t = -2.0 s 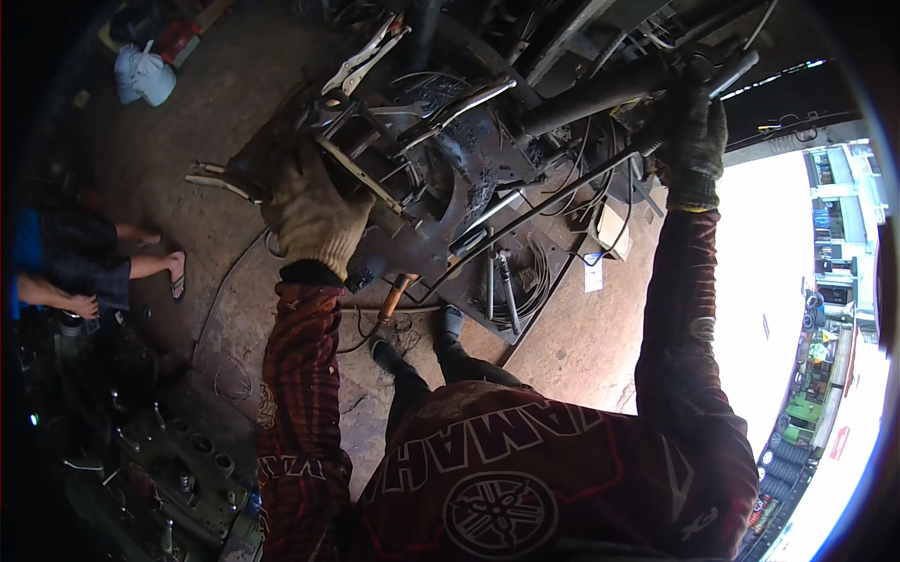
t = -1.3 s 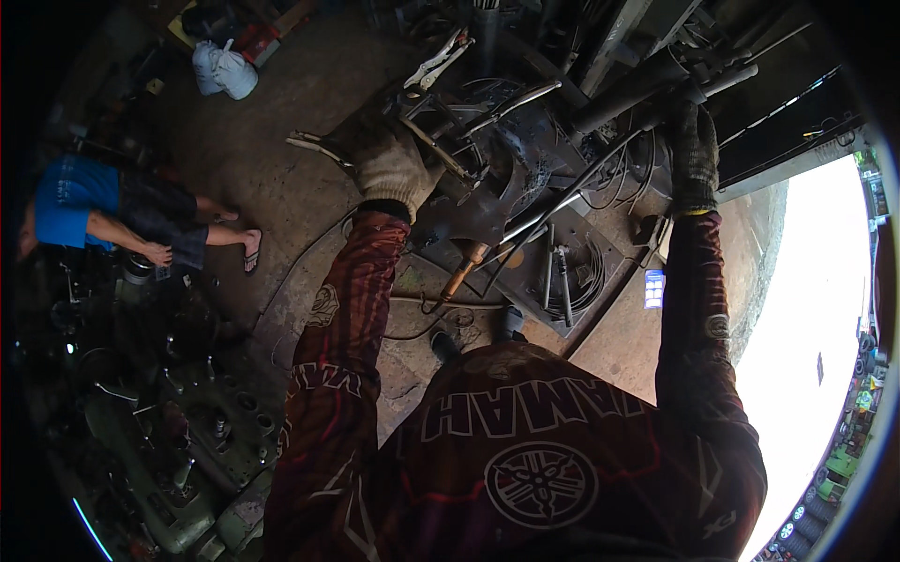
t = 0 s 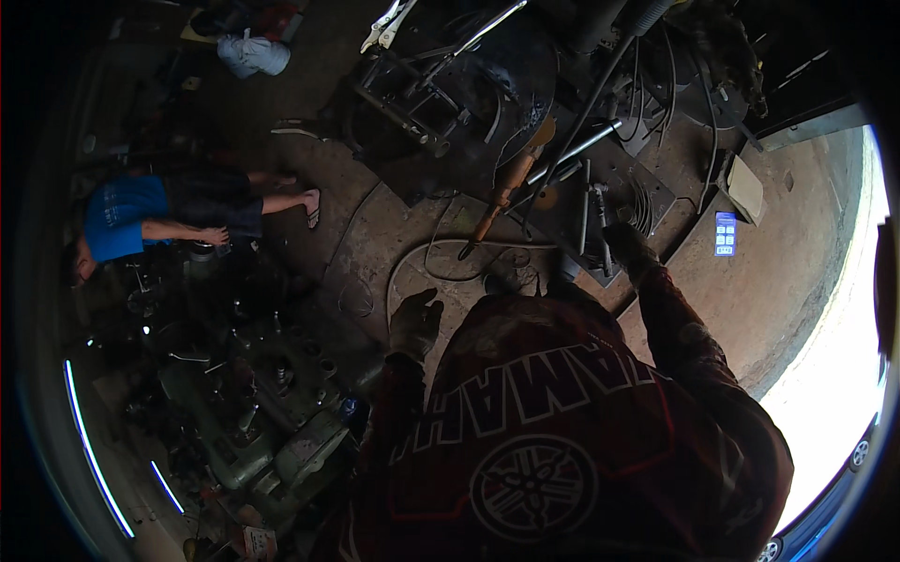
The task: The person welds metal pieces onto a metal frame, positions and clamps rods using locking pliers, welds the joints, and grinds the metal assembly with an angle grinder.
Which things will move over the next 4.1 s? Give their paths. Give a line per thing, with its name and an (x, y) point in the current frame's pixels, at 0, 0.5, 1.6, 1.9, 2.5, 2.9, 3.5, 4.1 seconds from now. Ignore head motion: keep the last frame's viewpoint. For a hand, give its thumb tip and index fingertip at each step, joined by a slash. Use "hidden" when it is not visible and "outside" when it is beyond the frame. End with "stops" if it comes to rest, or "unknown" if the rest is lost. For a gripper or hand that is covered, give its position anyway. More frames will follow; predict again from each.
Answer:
left hand: (439, 305)/(432, 293) (431, 331)/(425, 323) (372, 257)/(375, 251) (355, 242)/(360, 237) (334, 91)/(344, 80) (350, 84)/(360, 76) (430, 43)/(450, 43) (327, 42)/(346, 36)
right hand: (599, 234)/(604, 235) (575, 219)/(571, 212) (547, 291)/(547, 301) (545, 308)/(543, 319) (460, 301)/(458, 308) (416, 316)/(420, 320) (395, 325)/(399, 330) (399, 306)/(408, 314)

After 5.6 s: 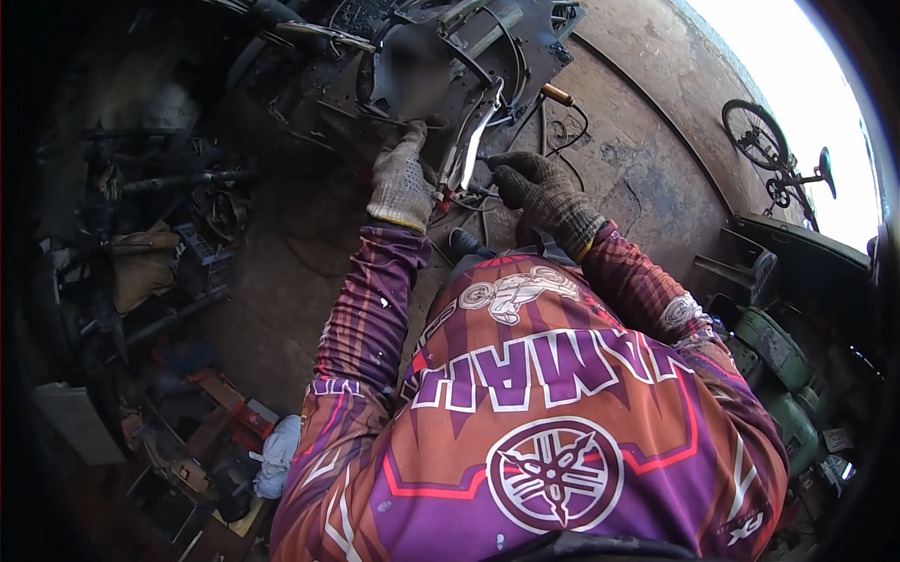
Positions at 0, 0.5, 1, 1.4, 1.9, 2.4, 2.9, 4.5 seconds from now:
thin curved metal rod: hidden (397, 135) (405, 156) (401, 160) (402, 157) (406, 142) (399, 141) (413, 117)
left hand: (416, 120)/(429, 125) (404, 132)/(412, 127) (405, 147)/(422, 150) (408, 161)/(415, 152) (411, 159)/(417, 151) (420, 144)/(429, 139) (412, 138)/(419, 133) (425, 110)/(429, 113)
right hand: (501, 172)/(495, 166) (503, 187)/(497, 180) (469, 147)/(457, 169) (470, 143)/(456, 158) (468, 143)/(456, 153) (473, 146)/(461, 156) (479, 163)/(475, 157) (483, 156)/(480, 138)

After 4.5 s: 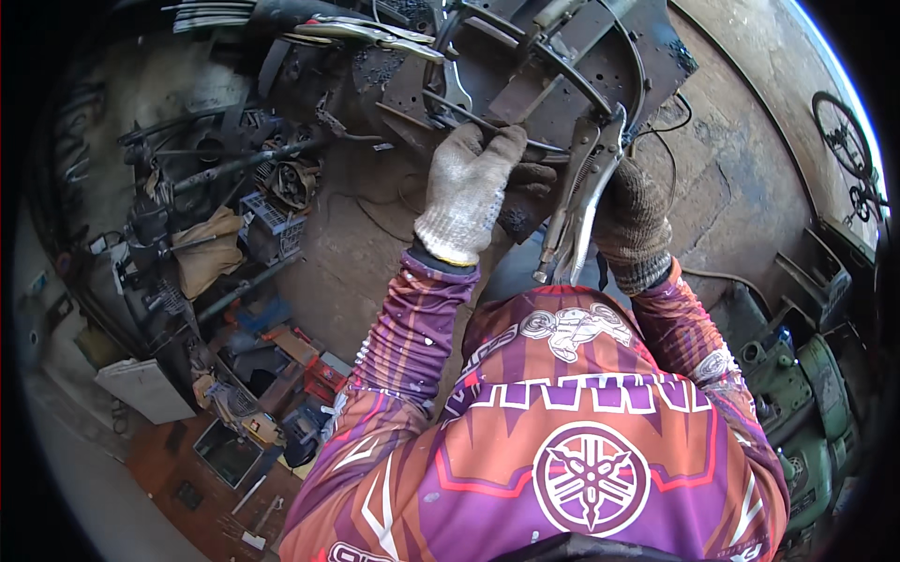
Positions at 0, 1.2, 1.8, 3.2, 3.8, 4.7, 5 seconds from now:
thin curved metal rod: (499, 132) (514, 126) (512, 118) (503, 127) stops
left hand: (514, 129)/(519, 128) (505, 125)/(510, 118) (512, 121)/(517, 111) (477, 120)/(498, 113) (468, 124)/(491, 114) (493, 150)/(487, 116) (457, 129)/(470, 116)
right hand: (585, 183)/(582, 160) (585, 165)/(589, 143) (597, 165)/(600, 141) (542, 171)/(539, 142) (533, 174)/(528, 143) (545, 175)/(544, 142) (529, 191)/(547, 143)

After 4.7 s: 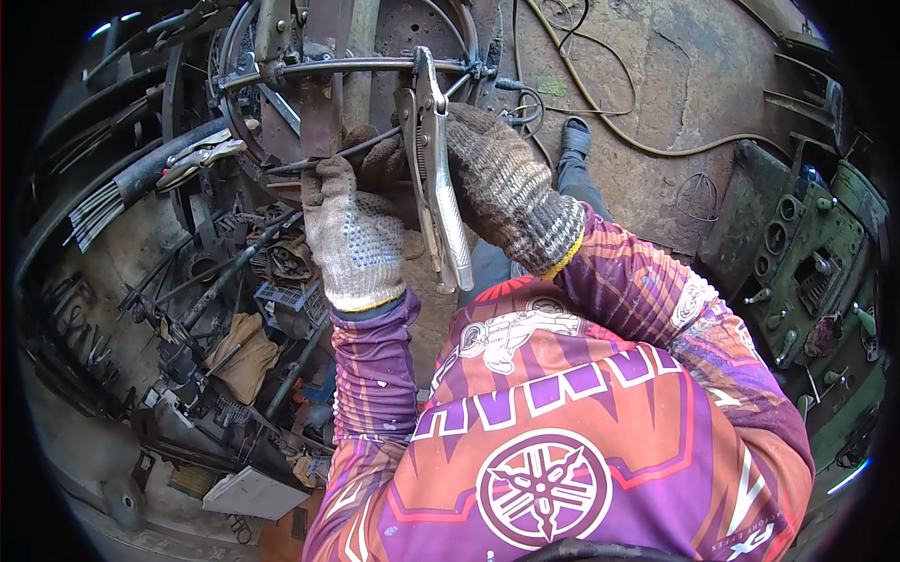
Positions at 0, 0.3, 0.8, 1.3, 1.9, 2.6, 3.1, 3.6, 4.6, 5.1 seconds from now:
left hand: (366, 174)/(342, 146) (325, 176)/(336, 152) (339, 170)/(342, 146) (364, 176)/(353, 147) (330, 177)/(346, 155) (321, 181)/(332, 164) (295, 191)/(305, 173) (320, 164)/(335, 150) (326, 160)/(331, 129) (319, 163)/(332, 130)
right hand: (438, 160)/(415, 129) (434, 184)/(418, 129) (436, 159)/(411, 132) (428, 176)/(411, 132) (435, 175)/(416, 129) (434, 157)/(406, 128) (408, 165)/(380, 133) (413, 139)/(396, 136) (396, 140)/(397, 109) (402, 144)/(402, 109)

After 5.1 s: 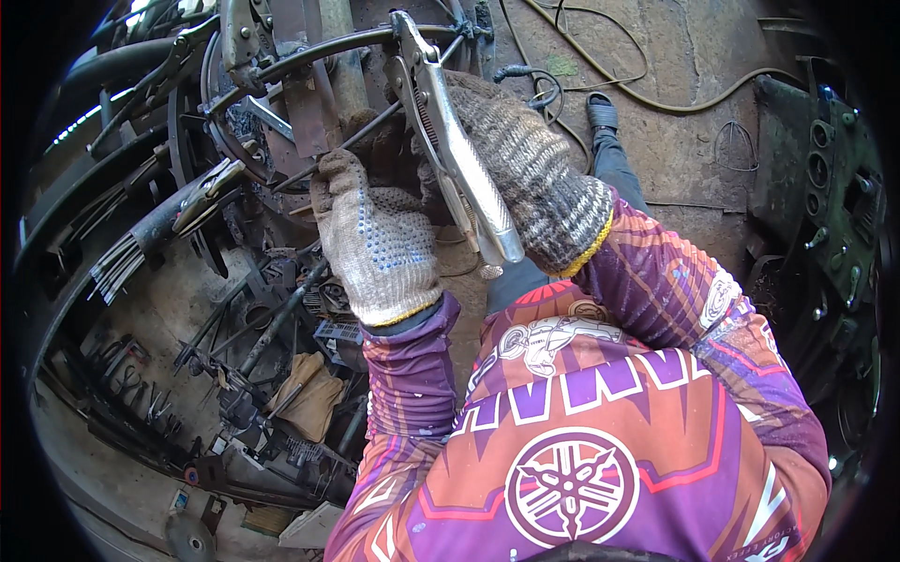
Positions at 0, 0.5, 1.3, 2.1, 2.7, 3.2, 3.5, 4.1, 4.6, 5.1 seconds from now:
thin curved metal rod: (366, 129) (364, 129) (377, 119) (358, 132) (383, 151) (382, 146) (381, 146) (406, 130) (370, 132) (365, 124)
left hand: (330, 173)/(337, 136) (338, 173)/(329, 146) (350, 130)/(367, 123) (350, 131)/(360, 133) (354, 179)/(350, 162) (372, 153)/(370, 141) (381, 155)/(375, 146) (405, 134)/(398, 118) (361, 127)/(373, 114) (341, 129)/(353, 127)
right hand: (416, 136)/(407, 100) (418, 134)/(409, 95) (490, 105)/(467, 78) (510, 120)/(491, 112) outside unknown

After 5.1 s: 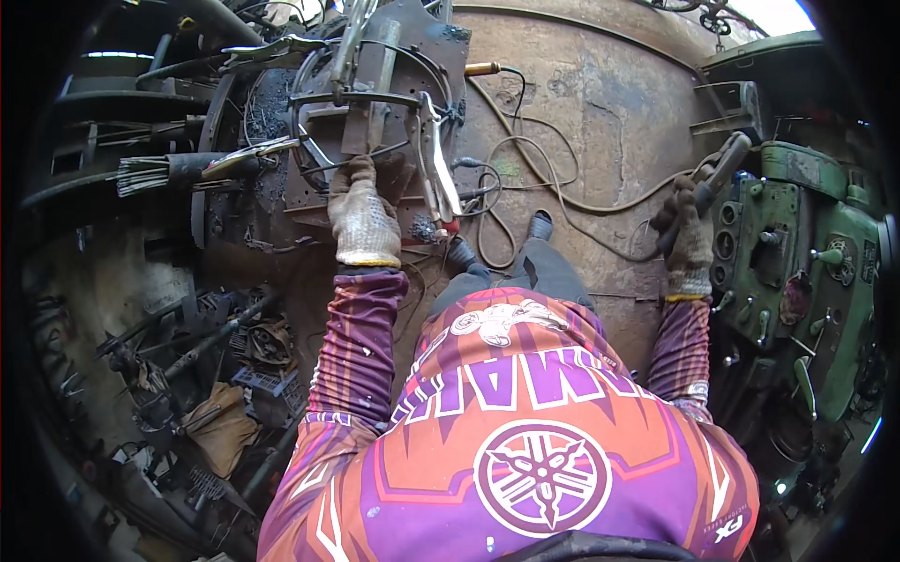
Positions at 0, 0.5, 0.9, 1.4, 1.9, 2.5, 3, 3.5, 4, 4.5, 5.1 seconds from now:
welding electrode holder: (707, 185) (664, 227) (647, 254) (634, 261) (631, 264) stops
thin curved metal rod: (374, 155) (361, 159) (355, 166) (361, 165) (368, 160) (361, 163) (361, 163) (371, 157) stops
left hand: (360, 151)/(364, 155) (335, 168)/(341, 174) (322, 181)/(328, 175) (318, 178)/(329, 176) (369, 189)/(347, 173) (340, 185)/(337, 185) (358, 188)/(340, 181) (346, 176)/(340, 169) (350, 176)/(346, 168) (345, 173)/(342, 169) (355, 177)/(347, 169)
right hand: (687, 191)/(678, 182) (656, 246)/(632, 226) (634, 271)/(615, 256) (616, 281)/(602, 262) (606, 289)/(597, 264) (603, 286)/(595, 263) (601, 286)/(595, 263) (611, 286)/(602, 264) (604, 288)/(599, 265) (602, 289)/(599, 267) (610, 285)/(605, 262)

